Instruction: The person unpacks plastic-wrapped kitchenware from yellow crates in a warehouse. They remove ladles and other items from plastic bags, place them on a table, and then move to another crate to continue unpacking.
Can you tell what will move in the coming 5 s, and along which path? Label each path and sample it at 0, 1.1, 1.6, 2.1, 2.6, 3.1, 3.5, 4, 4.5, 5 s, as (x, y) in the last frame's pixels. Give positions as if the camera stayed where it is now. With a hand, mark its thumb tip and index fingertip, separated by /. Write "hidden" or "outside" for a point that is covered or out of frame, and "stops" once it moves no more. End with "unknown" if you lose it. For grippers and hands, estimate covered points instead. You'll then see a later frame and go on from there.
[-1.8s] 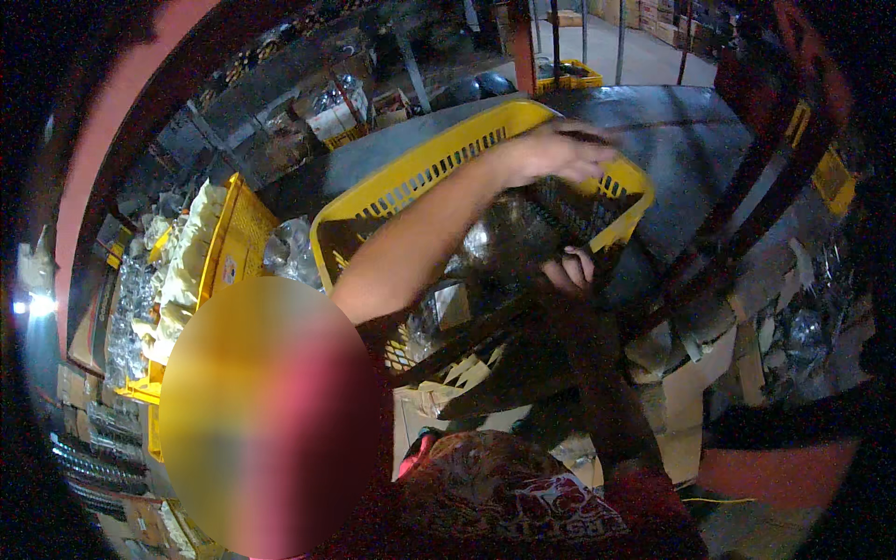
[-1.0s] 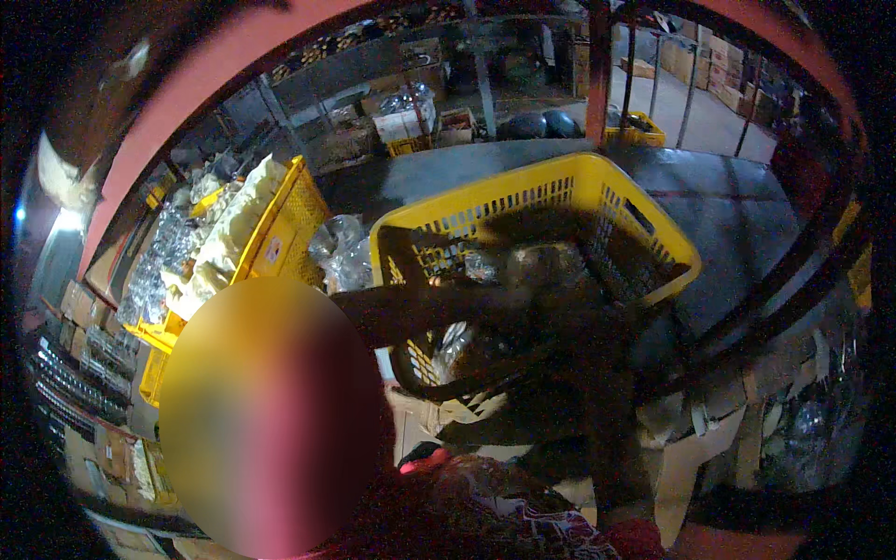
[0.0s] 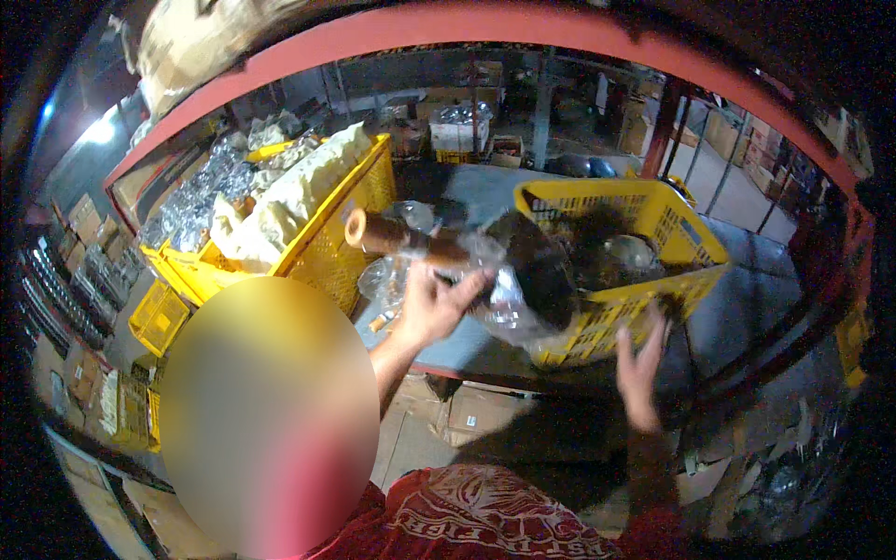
yellow slotted plastic crate: (616, 269) (598, 260) (598, 260) (598, 260) (598, 260) (600, 259) (603, 260) (574, 265) (565, 259) (549, 263)
plastic-wrapped steel pan with wooden handle: (497, 273) (430, 362) (428, 369) (430, 399) (449, 396) (404, 205) (407, 217) (398, 221) stops
plastic-wrapped steel pan with wooden handle: hidden hidden hidden hidden hidden hidden hidden hidden (587, 297) (611, 290)
left hand: (491, 272)/(489, 265) (352, 360)/(353, 351) (363, 367)/(361, 345) (332, 424)/(332, 407) (404, 433)/(406, 401) (404, 244)/(393, 230) (406, 237)/(393, 227) (464, 270)/(464, 235) (489, 329)/(479, 305) (491, 324)/(477, 298)
right hand: (625, 331)/(649, 307) (531, 399)/(525, 386) (522, 399)/(525, 385) (543, 404)/(551, 389) (525, 379)/(535, 361) (592, 312)/(607, 285) (575, 311)/(595, 285) (522, 297)/(535, 270) (579, 287)/(577, 274) (581, 287)/(584, 280)

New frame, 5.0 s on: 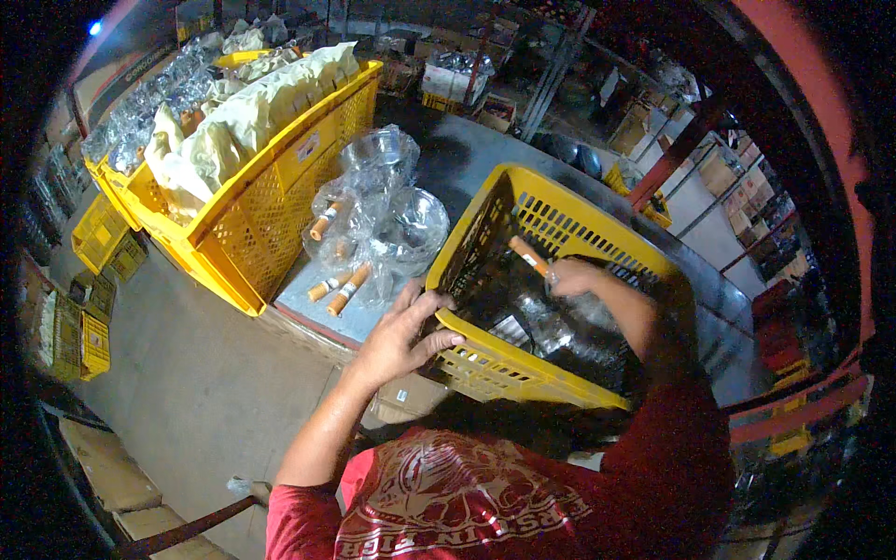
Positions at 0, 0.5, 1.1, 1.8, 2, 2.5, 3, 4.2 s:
yellow slotted plastic crate: (553, 291) (562, 313) (542, 311) stops
plastic-wrapped steel pan with wooden handle: (588, 308) (665, 331) (271, 404) (314, 288) (290, 291) (374, 363) (408, 384) (400, 224)
left hand: (460, 341)/(449, 303) (467, 333)/(456, 278) (263, 377)/(266, 361) (287, 410)/(303, 411) (269, 400)/(286, 400) (303, 421)/(313, 411) (311, 446)/(318, 422) (358, 257)/(359, 235)
right hand: (557, 297)/(561, 288) (671, 286)/(673, 256) (309, 424)/(275, 361) (326, 404)/(337, 395) (307, 451)/(322, 429) (485, 360)/(517, 326) (534, 381)/(541, 351) (519, 465)/(521, 444)

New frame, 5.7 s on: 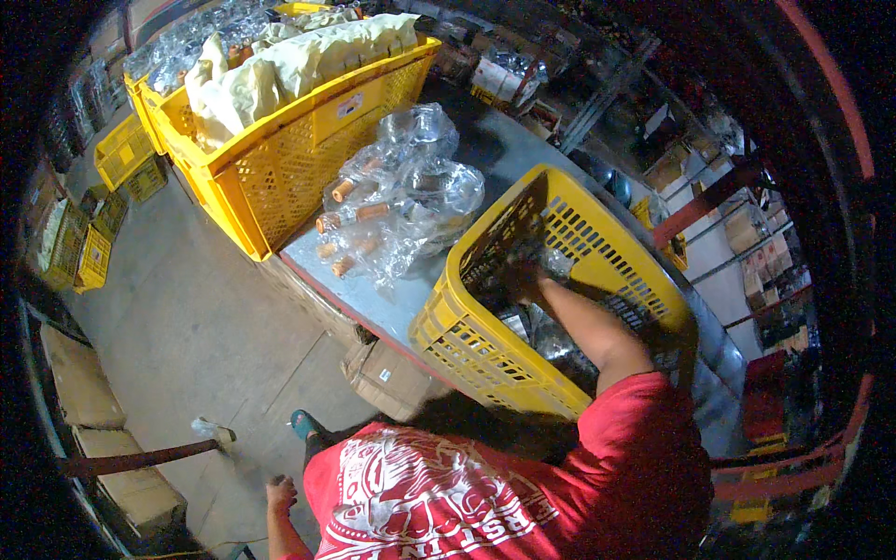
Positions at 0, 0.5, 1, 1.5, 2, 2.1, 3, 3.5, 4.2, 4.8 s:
plastic-wrapped steel pan with wooden handle: (560, 315) (571, 326) (640, 281) (300, 278) (283, 230) (282, 223) (383, 244) (420, 119) (404, 133) (404, 133)
left hand: (289, 477)/(286, 473) (284, 471)/(283, 467) (300, 326)/(340, 330) (285, 305)/(316, 323) (265, 256)/(277, 231) (263, 251)/(270, 223) (313, 319)/(317, 282) (394, 144)/(392, 135) (264, 301)/(259, 274) (269, 412)/(259, 393)
right hand: (512, 288)/(505, 277) (532, 288)/(528, 271) (548, 354)/(546, 338) (298, 433)/(281, 433) (334, 386)/(337, 381) (341, 406)/(343, 405) (398, 400)/(446, 363) (467, 460)/(473, 441) (558, 310)/(560, 303) (556, 302)/(551, 297)

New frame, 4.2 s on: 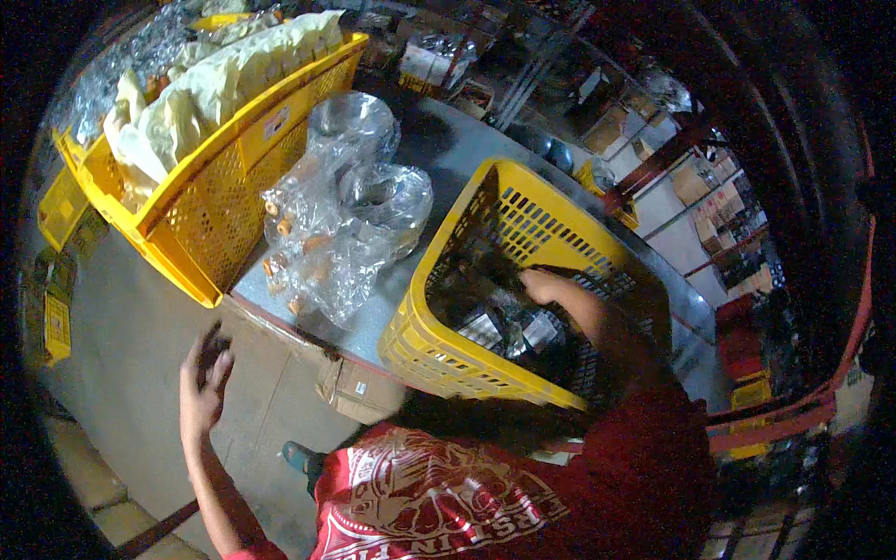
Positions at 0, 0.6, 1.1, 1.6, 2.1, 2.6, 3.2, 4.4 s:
plastic-wrapped steel pan with wooden handle: (532, 319) (536, 319) (598, 277) (214, 344) (356, 387) (362, 207) (348, 127) (342, 131)
left hand: (228, 357)/(216, 327) (261, 457)/(246, 440) (286, 388)/(326, 378) (233, 388)/(270, 390) (326, 484)/(336, 432) (300, 356)/(289, 298) (323, 162)/(317, 161) (285, 502)/(283, 500)
right hand: (523, 297)/(523, 290) (521, 291)/(514, 286) (635, 378)/(649, 350) (313, 470)/(299, 455) (433, 419)/(418, 371) (533, 387)/(524, 309) (597, 381)/(586, 366) (544, 345)/(545, 337)

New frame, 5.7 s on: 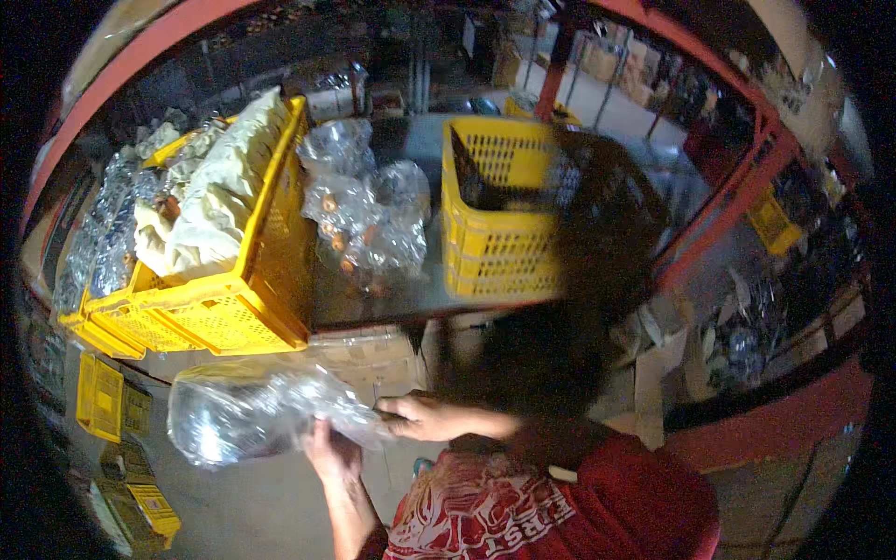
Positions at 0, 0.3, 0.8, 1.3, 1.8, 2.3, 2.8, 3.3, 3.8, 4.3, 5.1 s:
large plastic-wrapped steel pan with wooden handle: (259, 413) (267, 379) (465, 276) (487, 233) (556, 203) (510, 266) (314, 329) (185, 439) (124, 508) (98, 496) hidden
left hand: (320, 415)/(321, 394) (331, 398)/(325, 388) (472, 387)/(457, 365) (513, 347)/(488, 320) (448, 421)/(450, 414) (535, 347)/(517, 325) (349, 401)/(342, 392) (231, 460)/(222, 452) (142, 505)/(140, 499) (105, 484)/(106, 483) (79, 448)/(75, 434)
right hand: (380, 432)/(369, 416) (419, 399)/(409, 377) (521, 244)/(509, 218) (549, 231)/(525, 224) (607, 211)/(587, 198) (588, 242)/(547, 225) (423, 410)/(415, 401) (245, 450)/(217, 402) (178, 521)/(172, 512) (133, 500)/(131, 499) (85, 459)/(86, 451)

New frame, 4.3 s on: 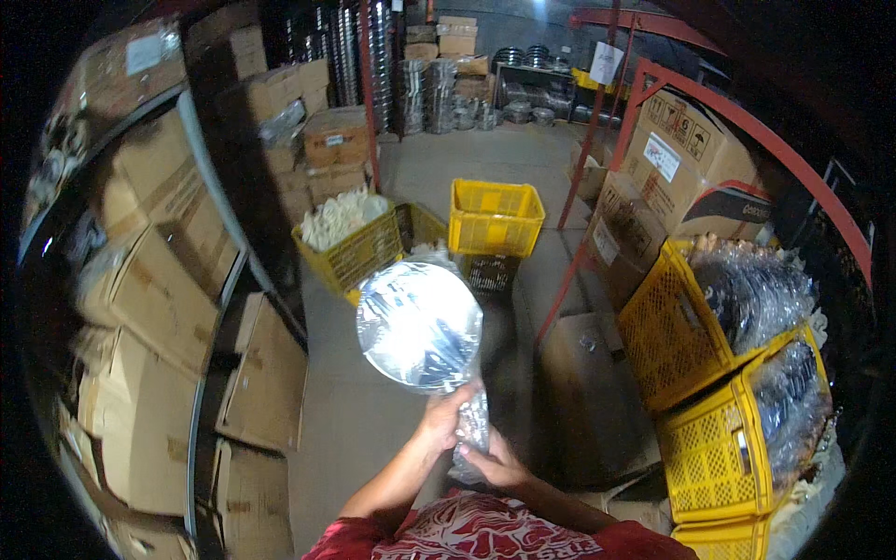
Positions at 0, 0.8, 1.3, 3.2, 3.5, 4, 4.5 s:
large plastic-wrapped steel pan with wooden handle: (426, 336) (461, 190) (448, 177) (415, 116) (409, 111) (435, 179) (461, 225)
left hand: (473, 386)/(470, 378) (458, 236)/(481, 235) (434, 218)/(448, 215) (421, 166)/(416, 168) (408, 159)/(408, 164) (424, 223)/(417, 230) (392, 272)/(399, 281)
right hand: (466, 446)/(460, 430) (461, 271)/(471, 270) (419, 261)/(436, 245) (415, 212)/(404, 220) (417, 210)/(406, 212) (434, 248)/(456, 245) (484, 223)/(478, 197)

